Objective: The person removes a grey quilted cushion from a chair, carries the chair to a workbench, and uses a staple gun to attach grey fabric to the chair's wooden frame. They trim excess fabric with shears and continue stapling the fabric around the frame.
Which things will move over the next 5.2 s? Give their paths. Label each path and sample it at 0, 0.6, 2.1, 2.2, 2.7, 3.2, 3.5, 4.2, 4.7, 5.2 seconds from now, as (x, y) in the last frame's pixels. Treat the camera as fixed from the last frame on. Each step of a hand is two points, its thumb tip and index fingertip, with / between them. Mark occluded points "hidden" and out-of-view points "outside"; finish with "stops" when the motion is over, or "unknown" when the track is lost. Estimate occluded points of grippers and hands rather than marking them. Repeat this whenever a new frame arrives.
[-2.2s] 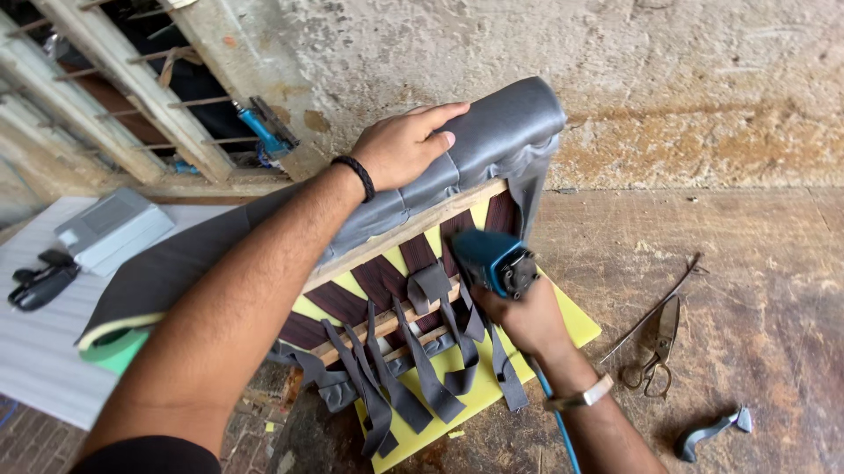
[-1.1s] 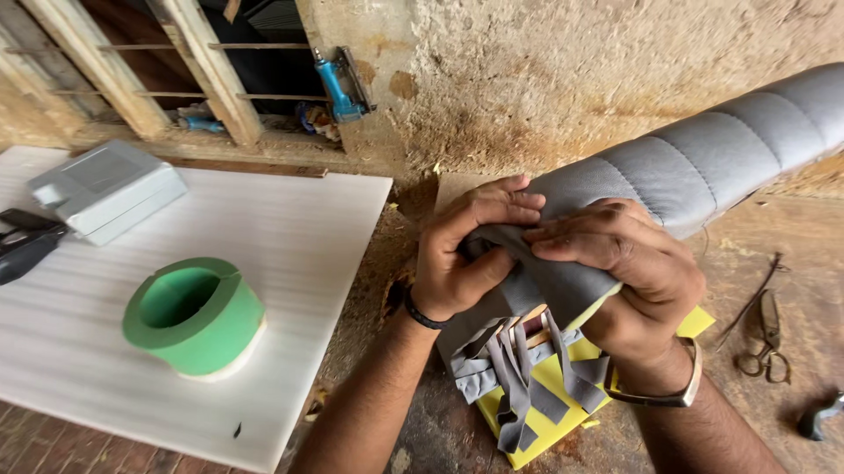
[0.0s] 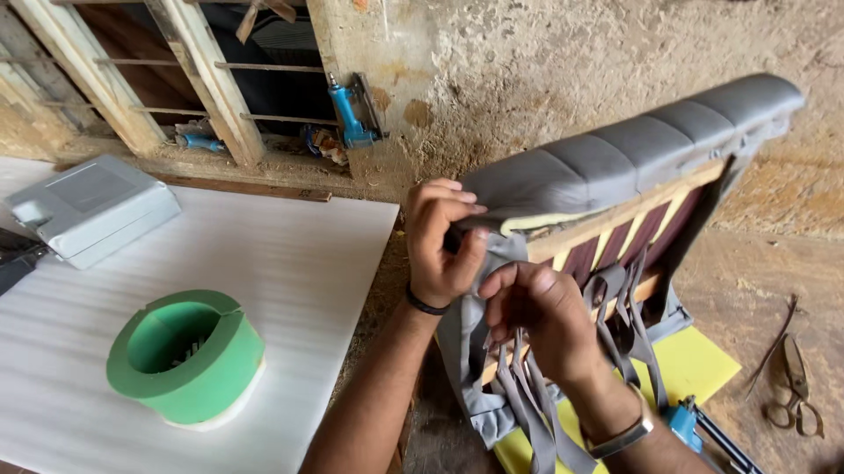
grey upholstered wooden chair frame: (600, 250) (554, 226) (637, 266) (648, 274) (661, 278) (656, 283) (664, 282) (695, 275) (723, 271) (696, 291)
blue pneumatic staple gun with hose: (699, 435) hidden (696, 436) (691, 438) (648, 380) (595, 352) (571, 360) (671, 347) (656, 350) (810, 323)
left hand: (487, 224)/(477, 208) (439, 219)/(462, 205) (497, 262)/(489, 208) (505, 273)/(503, 217) (511, 287)/(516, 228) (501, 293)/(521, 228) (493, 297)/(516, 231) (660, 196)/(666, 165) (662, 285)/(726, 212) (631, 277)/(721, 200)
right hand: (537, 268)/(483, 299) (482, 234)/(473, 278) (657, 456)/(696, 413) (669, 460)/(698, 428) (628, 419)/(627, 398) (557, 390)/(558, 363) (542, 400)/(538, 372) (624, 376)/(629, 365) (619, 384)/(621, 378) (728, 351)/(720, 311)

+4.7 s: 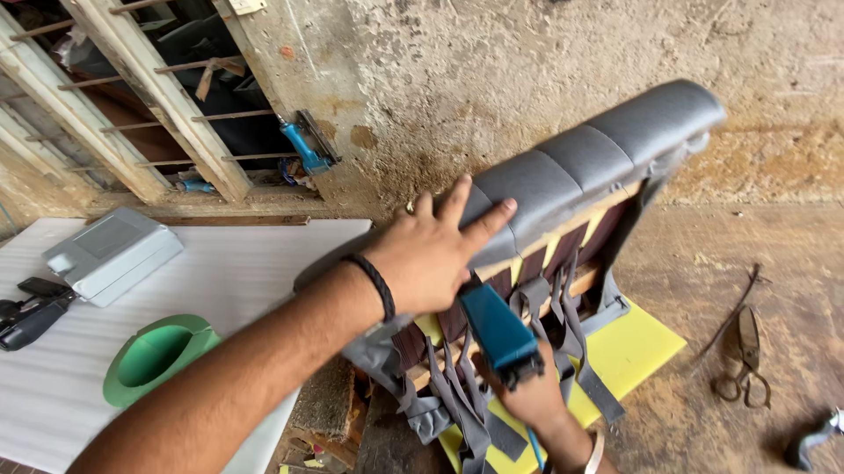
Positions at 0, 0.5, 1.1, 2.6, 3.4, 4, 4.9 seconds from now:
grey upholstered wooden chair frame: (514, 257) (497, 275) (504, 256) (535, 281) (338, 222) (474, 296) (507, 338)
blue pneumatic staple gun with hose: (498, 332) (587, 297) (488, 340) outside stops
left hand: (467, 274)/(511, 206) (448, 269)/(503, 196) (444, 213)/(469, 178) (494, 339)/(473, 217) outside/(155, 407) (322, 291)/(329, 273) (489, 354)/(504, 353)
right hand: (485, 365)/(489, 360) (550, 327)/(546, 291) (472, 372)/(475, 341) (672, 353)/(669, 333) (620, 116)/(656, 40) (641, 249)/(697, 237) (597, 424)/(569, 397)

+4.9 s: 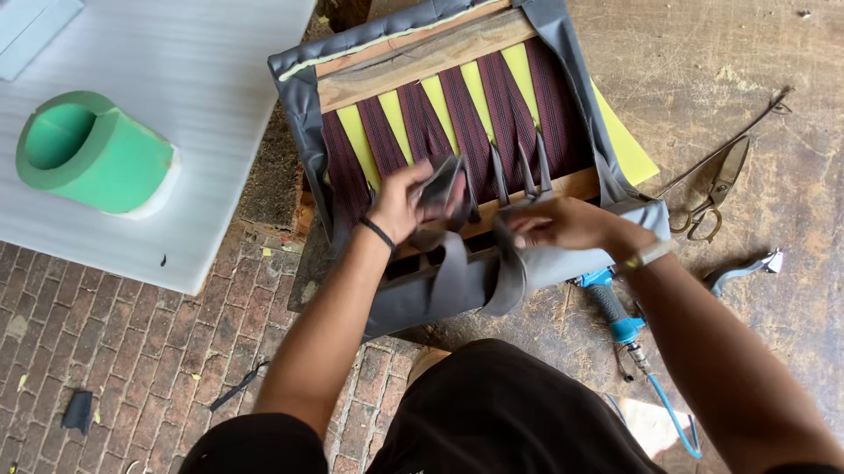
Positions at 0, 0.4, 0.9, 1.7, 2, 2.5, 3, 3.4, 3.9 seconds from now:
left hand: (420, 166)/(440, 167) (405, 266)/(426, 244) (357, 194)/(341, 166) (414, 210)/(410, 195) (426, 207)/(415, 187) (449, 201)/(447, 200) (465, 199)/(472, 187) (453, 196)/(451, 195) (455, 198)/(458, 192)
right hand: (519, 244)/(501, 217) (535, 222)/(502, 208) (518, 166)/(520, 162) (459, 207)/(441, 203) (472, 185)/(478, 169) (465, 203)/(472, 208) (521, 166)/(526, 151) (528, 175)/(533, 171) (505, 184)/(512, 169)

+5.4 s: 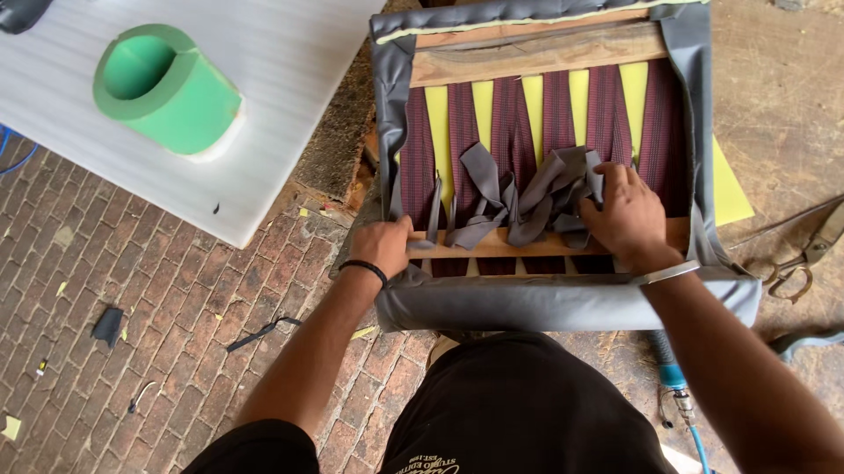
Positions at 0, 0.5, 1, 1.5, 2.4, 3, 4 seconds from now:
grey upholstered wooden chair frame: (547, 161) (547, 161) (547, 161) (547, 161) (547, 161) (573, 170) (502, 186)
blue pneumatic staple gun with hose: (669, 362) (669, 362) (669, 362) (669, 362) (669, 362) (700, 348) (808, 399)
dark-handled pliers: (811, 341) (811, 341) (811, 341) (811, 341) (811, 341) (811, 341) (757, 320)
left hand: (416, 256)/(407, 232) (438, 192)/(446, 169) (443, 227)/(446, 207) (435, 230)/(455, 209) (503, 241)/(512, 227) (641, 328)/(623, 268) (609, 333)/(602, 296)
right hand: (573, 206)/(593, 171) (475, 218)/(473, 209) (475, 236)/(471, 221) (465, 240)/(481, 226) (580, 233)/(585, 216) (667, 370)/(690, 338) (795, 346)/(788, 326)

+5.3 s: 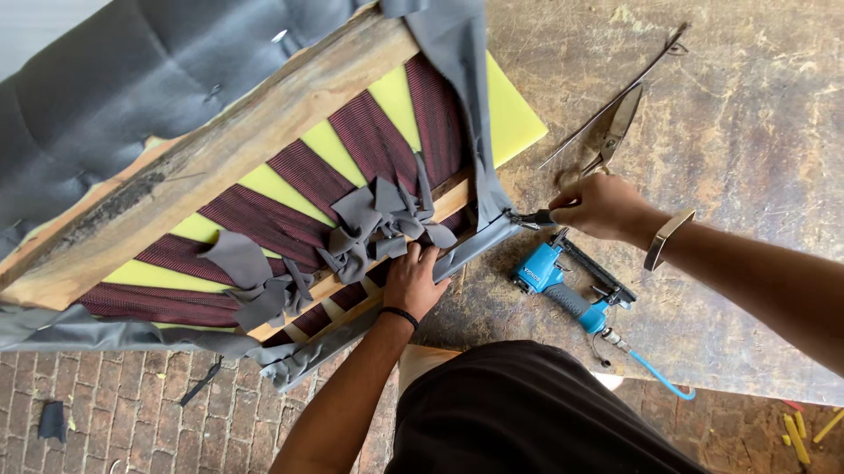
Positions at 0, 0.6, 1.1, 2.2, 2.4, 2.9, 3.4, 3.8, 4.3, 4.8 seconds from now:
grey upholstered wooden chair frame: (277, 178) (278, 179) (278, 183) (264, 181) (267, 180) (268, 213) (266, 214) (274, 204) (284, 203) (289, 205)
dark-handled pliers: (541, 217) (549, 222) (539, 218) (534, 234) (583, 223) (478, 268) (457, 265) (452, 268) (449, 271) (452, 261)
left hand: (447, 281)/(434, 249) (448, 282)/(432, 252) (447, 282)/(432, 253) (447, 282)/(431, 253) (447, 284)/(430, 254) (445, 282)/(429, 251) (435, 292)/(424, 256) (421, 303)/(416, 270) stops
right hand: (545, 225)/(546, 221) (561, 232)/(558, 226) (550, 224)/(551, 221) (550, 250)/(543, 234) (570, 240)/(563, 232) (495, 275)/(489, 263) (461, 254)/(477, 258) (463, 256)/(475, 263) (459, 263)/(469, 263) (459, 245)/(465, 242)

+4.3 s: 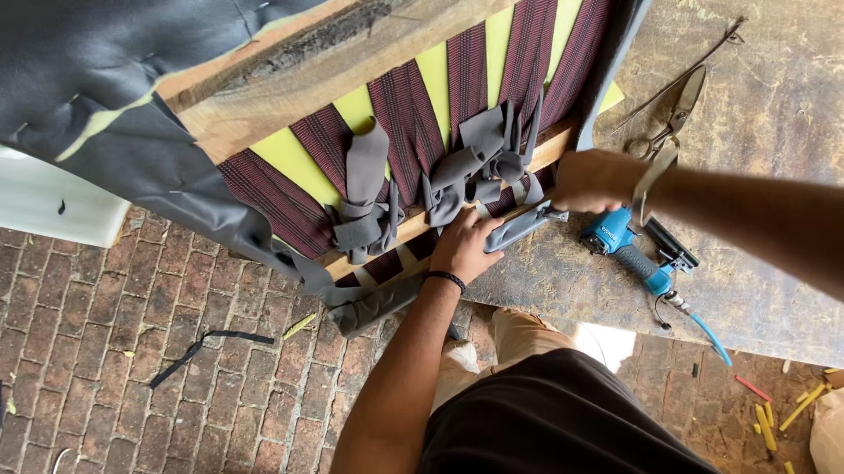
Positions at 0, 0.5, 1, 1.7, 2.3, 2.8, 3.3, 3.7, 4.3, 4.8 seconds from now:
grey upholstered wooden chair frame: (389, 125) (390, 128) (396, 129) (388, 128) (388, 124) (395, 151) (401, 152) (385, 127) (380, 121) (370, 122)
dark-handled pliers: (558, 211) (561, 200) (554, 211) (571, 215) (562, 208) (566, 219) (578, 228) (580, 218) (569, 218) (573, 222)
right hand: (565, 204)/(581, 202) (566, 186)/(581, 180) (567, 208)/(580, 215) (591, 221)/(585, 213) (575, 205)/(585, 212) (573, 214)/(580, 223) (592, 231)/(581, 222) (596, 220)/(591, 216) (584, 224)/(579, 223) (587, 229)/(585, 223)

